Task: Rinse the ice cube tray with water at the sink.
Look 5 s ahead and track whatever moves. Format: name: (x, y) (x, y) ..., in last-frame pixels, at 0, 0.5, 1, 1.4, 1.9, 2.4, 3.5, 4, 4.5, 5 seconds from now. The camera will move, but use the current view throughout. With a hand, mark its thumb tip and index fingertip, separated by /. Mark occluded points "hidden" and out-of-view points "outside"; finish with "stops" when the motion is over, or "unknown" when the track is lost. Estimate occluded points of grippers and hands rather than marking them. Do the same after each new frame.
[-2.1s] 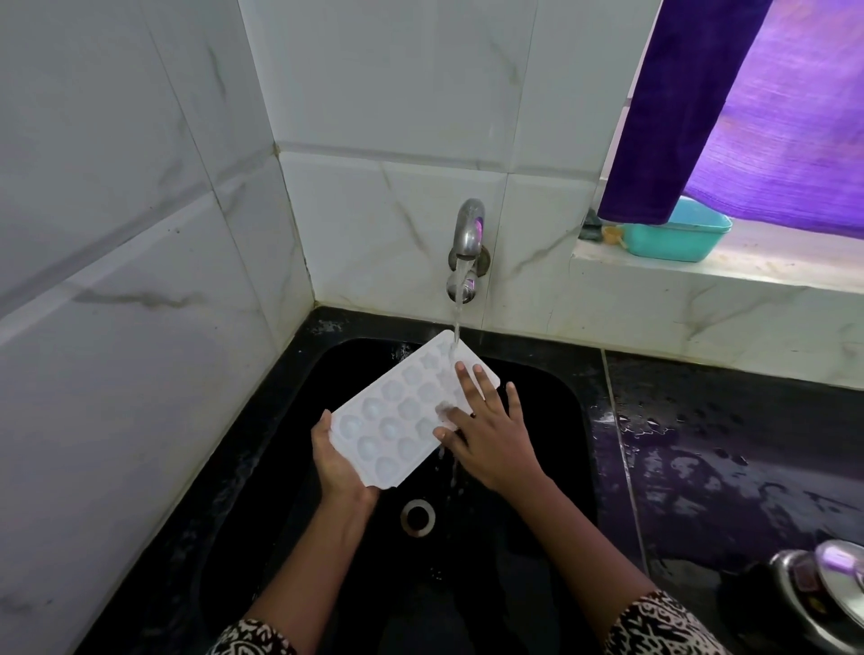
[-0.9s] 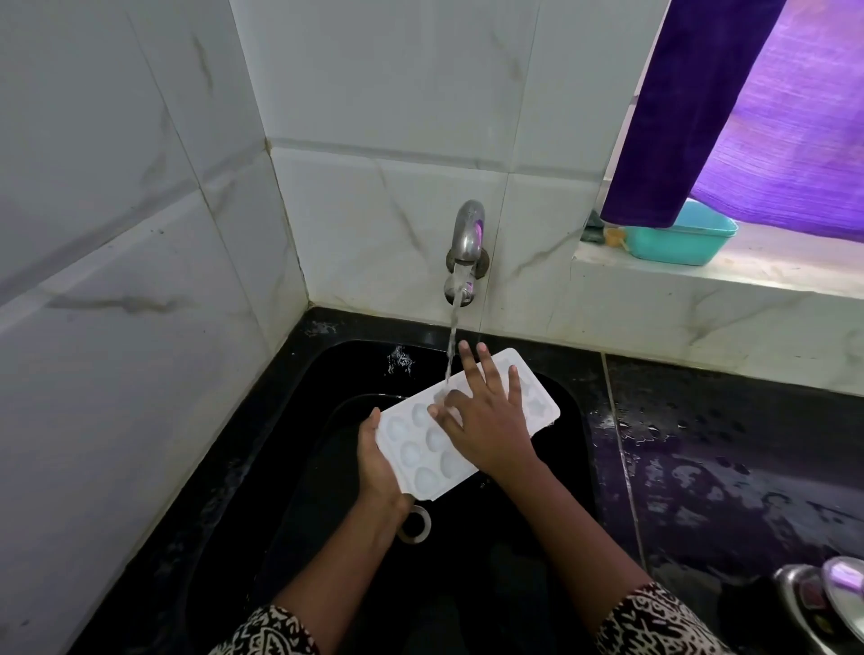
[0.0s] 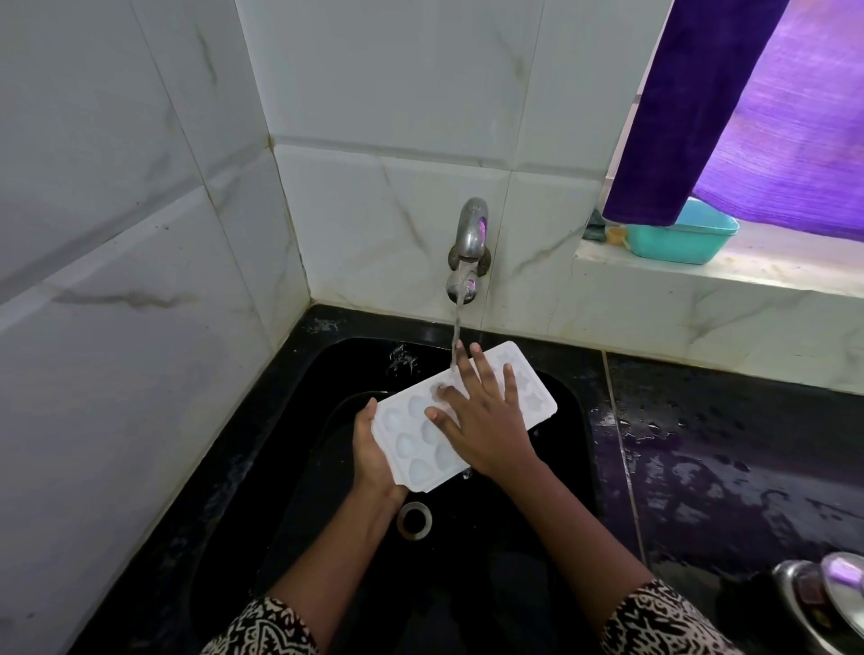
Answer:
white ice cube tray: (463, 416) (460, 421) (459, 413) (460, 421) (451, 403) (449, 395) (453, 395) (451, 400) (446, 406) (435, 388)
left hand: (380, 400)/(428, 397) (377, 400)/(426, 398) (374, 400)/(424, 395) (374, 404)/(425, 403) (367, 391)/(413, 387) (366, 387)/(415, 384) (369, 387)/(416, 384) (368, 391)/(414, 386) (365, 398)/(412, 391) (352, 390)/(396, 379)
right hand: (426, 403)/(435, 389) (431, 406)/(432, 395) (417, 408)/(424, 391) (430, 411)/(433, 395) (434, 411)/(437, 405) (424, 413)/(430, 395) (430, 406)/(435, 395) (434, 403)/(439, 401) (422, 430)/(428, 405) (431, 428)/(436, 405)

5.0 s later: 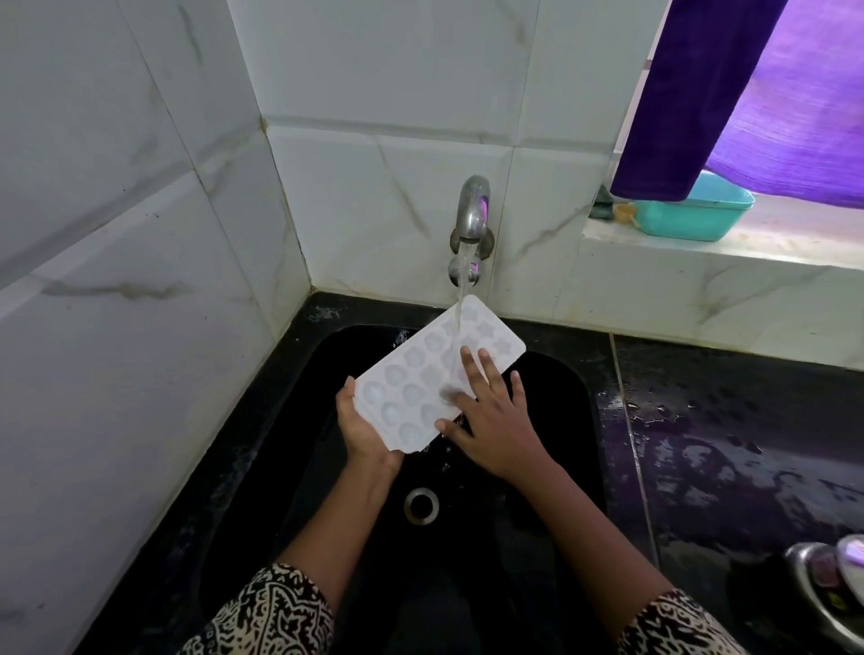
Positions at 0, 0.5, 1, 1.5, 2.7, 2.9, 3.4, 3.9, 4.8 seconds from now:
white ice cube tray: (439, 374) (438, 374) (437, 368) (434, 382) (433, 386) (432, 381) (442, 384) (474, 391) (487, 390)
left hand: (354, 378)/(400, 366) (353, 373)/(401, 363) (353, 368)/(400, 359) (350, 388)/(395, 376) (351, 389)/(394, 376) (352, 387)/(395, 373) (362, 392)/(404, 378) (392, 390)/(438, 382) (404, 381)/(447, 372)
right hand: (435, 415)/(441, 392) (437, 403)/(443, 394) (428, 405)/(436, 386) (437, 408)/(441, 398) (435, 421)/(438, 404) (433, 417)/(439, 395) (445, 417)/(454, 404) (433, 406)/(434, 384) (424, 404)/(433, 388)

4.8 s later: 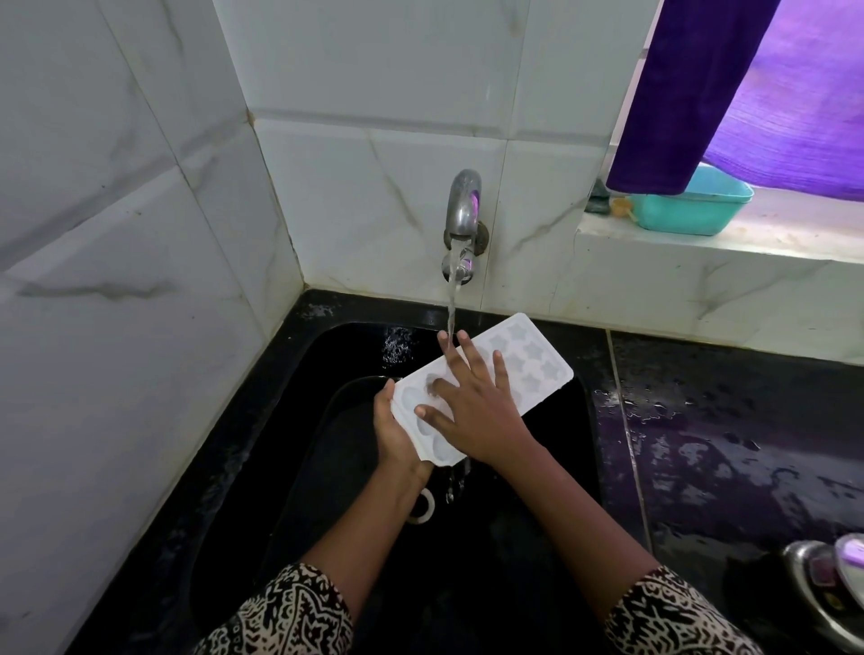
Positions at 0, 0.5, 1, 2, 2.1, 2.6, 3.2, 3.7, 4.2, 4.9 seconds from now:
white ice cube tray: (481, 389) (483, 392) (486, 391) (487, 390) (482, 387) (483, 394) (471, 369) stops
left hand: (396, 380)/(441, 371) (401, 380)/(443, 374) (404, 381)/(445, 373) (404, 376)/(446, 370) (399, 375)/(442, 368) (402, 378)/(445, 374) (387, 365)/(435, 360) (388, 361)/(433, 357) (389, 363)/(436, 359) (387, 368)/(434, 362)

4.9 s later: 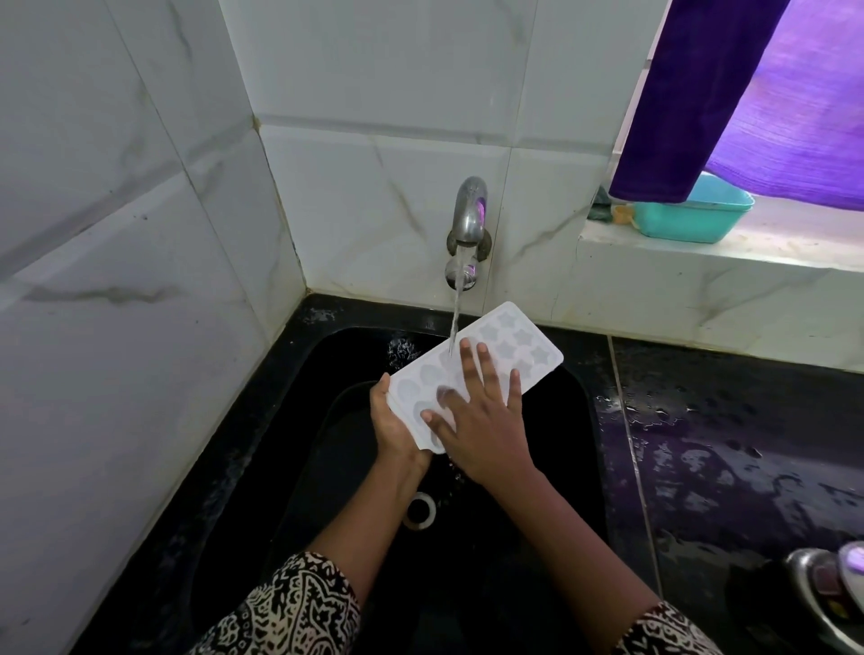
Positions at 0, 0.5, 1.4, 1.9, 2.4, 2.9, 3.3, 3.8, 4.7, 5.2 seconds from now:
white ice cube tray: (474, 377) (471, 378) (467, 375) (453, 362) (450, 364) (450, 368) (450, 365) (451, 362) (453, 367) (463, 382)
left hand: (391, 374)/(437, 367) (388, 376)/(434, 369) (386, 376)/(432, 366) (375, 368)/(417, 357) (372, 370)/(415, 358) (371, 374)/(414, 364) (369, 370)/(413, 360) (370, 367)/(414, 356) (370, 370)/(416, 359) (377, 383)/(425, 375)
right hand: (423, 407)/(439, 398) (437, 409)/(438, 393) (421, 417)/(434, 394) (445, 424)/(449, 405) (425, 418)/(438, 406) (435, 414)/(439, 409) (435, 413)/(438, 409) (435, 411)/(439, 405) (440, 423)/(439, 417) (448, 426)/(460, 409)

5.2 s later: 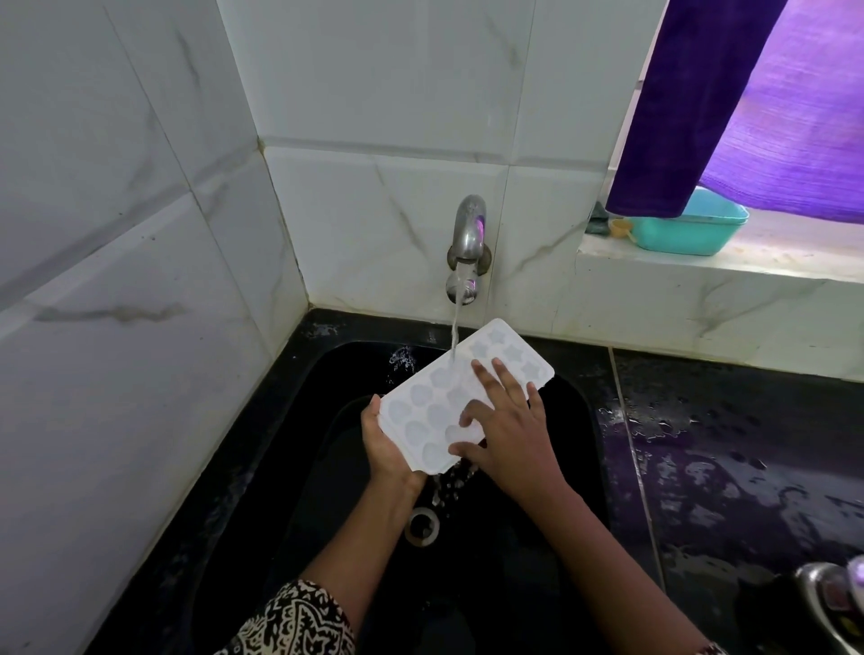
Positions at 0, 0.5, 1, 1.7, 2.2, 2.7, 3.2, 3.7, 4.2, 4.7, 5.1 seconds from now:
white ice cube tray: (464, 396) (508, 389) (518, 388) (510, 393) (511, 396) (510, 399) (517, 387) (505, 386) (484, 377) (471, 378) (478, 377)
left hand: (380, 397)/(427, 389) (419, 377)/(469, 374) (433, 370)/(482, 374) (427, 374)/(474, 373) (427, 378)/(473, 376) (425, 372)/(473, 368) (429, 369)/(478, 363) (415, 372)/(472, 366) (410, 385)/(450, 376) stops
right hand: (450, 441)/(463, 423) (439, 403)/(441, 382) (438, 402)/(444, 398) (431, 409)/(431, 400) (427, 411)/(435, 400) (434, 408)/(435, 402) (430, 404)/(439, 398) (443, 416)/(433, 394) (439, 422)/(443, 424) (432, 437)/(430, 425) (439, 426)/(433, 422)

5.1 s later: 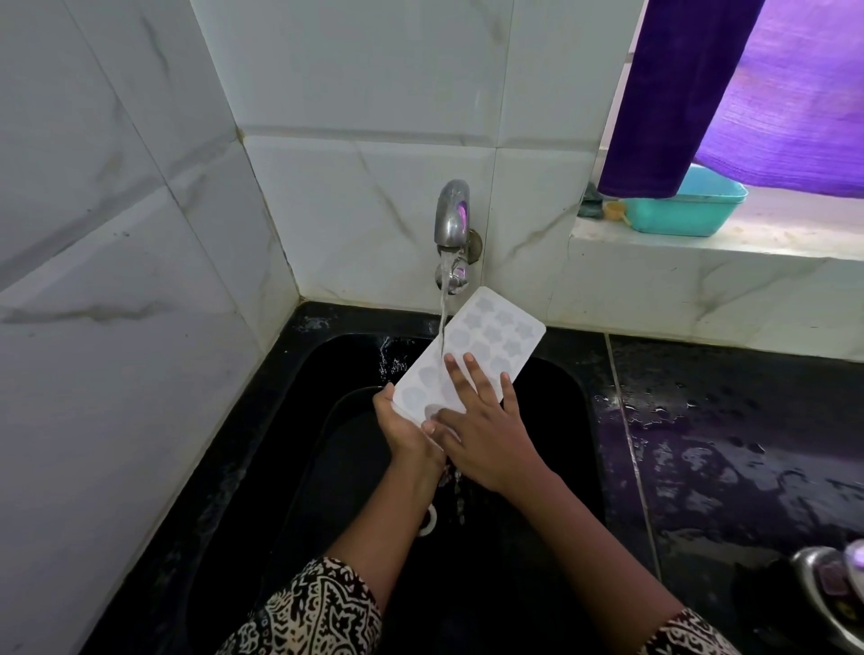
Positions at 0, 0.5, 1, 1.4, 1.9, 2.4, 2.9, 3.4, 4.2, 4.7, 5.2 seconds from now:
white ice cube tray: (468, 367) (477, 362) (472, 363) (466, 366) (452, 361) (451, 362) (444, 364) (439, 366) (440, 389) (439, 424) (444, 421)
left hand: (396, 382)/(437, 365) (403, 375)/(443, 361) (398, 378)/(439, 364) (393, 379)/(435, 367) (384, 375)/(425, 360) (383, 377)/(423, 359) (375, 381)/(416, 365) (369, 382)/(412, 366) (363, 408)/(407, 397) (364, 425)/(409, 417) (365, 425)/(401, 431)
right hand: (427, 419)/(424, 414) (424, 417)/(431, 412) (428, 420)/(430, 407) (421, 425)/(433, 420) (429, 433)/(436, 424) (443, 425)/(443, 416) (429, 437)/(436, 429) (427, 440)/(432, 434) (401, 460)/(397, 447) (467, 383)/(479, 343) (374, 480)/(381, 424)

